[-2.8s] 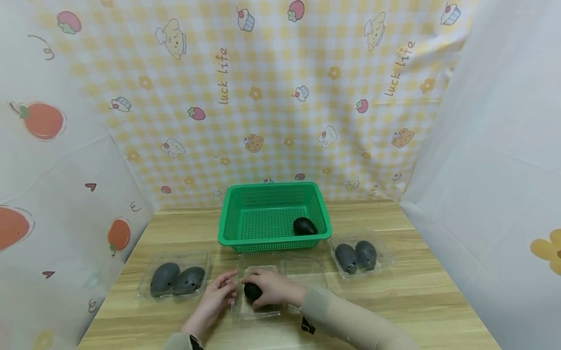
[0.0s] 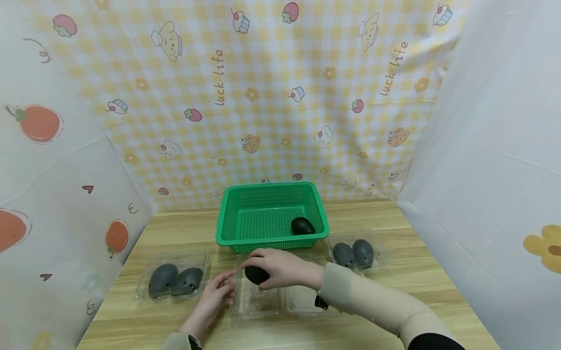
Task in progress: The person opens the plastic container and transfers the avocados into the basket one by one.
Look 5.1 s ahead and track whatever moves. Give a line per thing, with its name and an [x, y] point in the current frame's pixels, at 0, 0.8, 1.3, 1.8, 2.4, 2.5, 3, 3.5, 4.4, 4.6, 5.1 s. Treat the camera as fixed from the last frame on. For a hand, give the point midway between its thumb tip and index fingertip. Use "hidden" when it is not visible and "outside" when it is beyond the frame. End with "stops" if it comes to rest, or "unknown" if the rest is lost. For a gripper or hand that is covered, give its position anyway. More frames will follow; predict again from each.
dark avocado: [257, 275] [263, 253] [268, 233] [273, 215] [277, 209] [277, 209] [279, 207] [279, 217] [278, 224] stops
right hand: [245, 280] [251, 257] [257, 235] [263, 218] [267, 212] [267, 211] [269, 210] [270, 219] [270, 226] stops

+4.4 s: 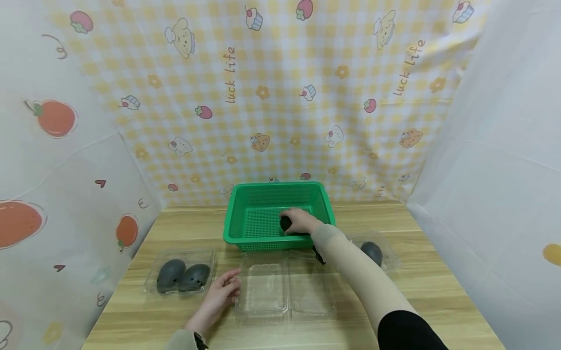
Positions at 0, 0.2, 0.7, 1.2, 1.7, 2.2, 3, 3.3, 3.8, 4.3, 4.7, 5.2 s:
clear plastic clamshell container: [288, 287] [288, 287] [288, 287] [288, 287] [288, 287] [288, 287] [288, 287] [288, 287] [286, 285] [286, 286] [281, 291] [271, 299]
left hand: [236, 278] [235, 278] [235, 278] [236, 278] [237, 277] [237, 277] [238, 278] [238, 281] [237, 283] [235, 287] [229, 291] [212, 293]
right hand: [278, 226] [279, 227] [280, 228] [281, 229] [283, 227] [287, 224] [331, 240] [350, 248] [374, 252] [375, 253] unknown

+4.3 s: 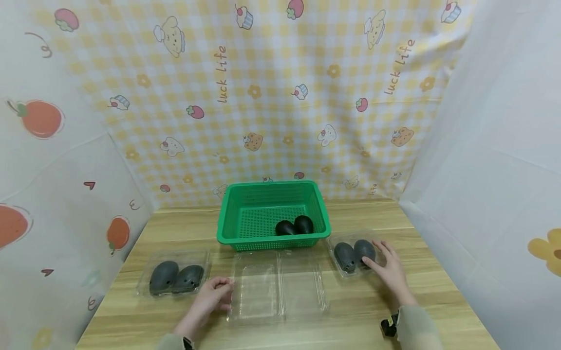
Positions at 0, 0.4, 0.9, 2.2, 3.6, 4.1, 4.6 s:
clear plastic clamshell container: [280, 286] [275, 290] [265, 299] [160, 209] [186, 223] stops
left hand: [229, 288] [222, 291] [205, 294] [148, 224] [163, 233] [166, 233] [167, 244]

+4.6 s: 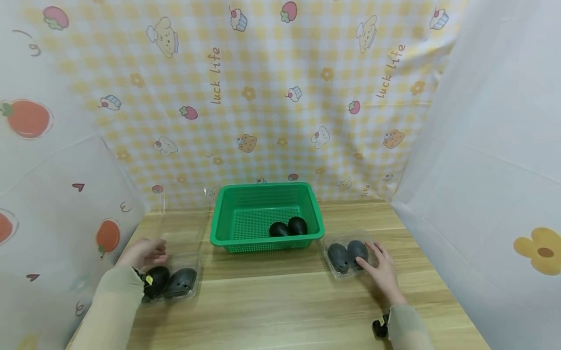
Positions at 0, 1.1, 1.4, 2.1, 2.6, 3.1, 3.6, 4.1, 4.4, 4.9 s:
clear plastic clamshell container: [350, 256] [344, 261] [336, 264] [300, 275] [275, 277] stops
dark avocado: [358, 253] [353, 258] [344, 260] [310, 271] [286, 276] [282, 275] [282, 268] stops
dark avocado: [338, 258] [332, 263] [325, 266] [290, 277] [265, 277] [261, 277] stops
left hand: [159, 247] [164, 243] [202, 238] [256, 280] [244, 279] [239, 277] [239, 279] [238, 281] [238, 289] [243, 287]
right hand: [361, 251] [355, 257] [347, 260] [312, 270] [286, 284] [275, 283] [250, 291] [252, 288] stops

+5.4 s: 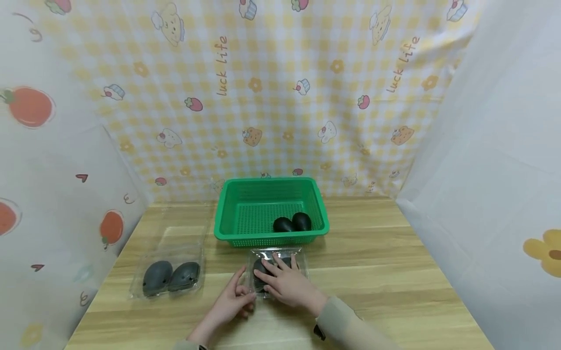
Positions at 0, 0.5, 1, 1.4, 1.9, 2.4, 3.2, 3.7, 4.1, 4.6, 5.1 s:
clear plastic clamshell container: [275, 273] [275, 273] [275, 274] [274, 273] [274, 273] [272, 273] [273, 279] [280, 280] [283, 281] [288, 282] [288, 281]
dark avocado: [287, 263] [286, 263] [285, 270] [283, 276] [283, 277] [282, 277] [281, 290] [277, 299] [272, 299] [268, 297] [262, 288]
left hand: [247, 281] [246, 281] [244, 283] [245, 283] [245, 283] [243, 283] [232, 285] [229, 280] [231, 273] [234, 265] [234, 256]
right hand: [256, 281] [255, 281] [263, 284] [272, 283] [281, 279] [282, 274] [282, 259] [296, 256] [308, 259] [319, 266] [324, 279]

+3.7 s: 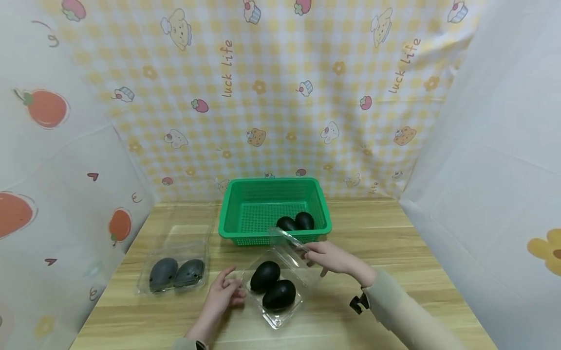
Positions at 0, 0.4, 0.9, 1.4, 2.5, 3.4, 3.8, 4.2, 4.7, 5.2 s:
dark avocado: [279, 296] [274, 296] [271, 294] [265, 286] [265, 282] [258, 286] [258, 287] [259, 286] [260, 284] [261, 281]
dark avocado: [265, 276] [268, 273] [271, 269] [268, 262] stops
left hand: [233, 277] [235, 270] [237, 263] [237, 253] [240, 266] stops
right hand: [298, 254] [310, 257] [321, 264] [326, 277] [329, 285] [254, 291] [252, 291] [253, 291] [254, 289] [255, 284]

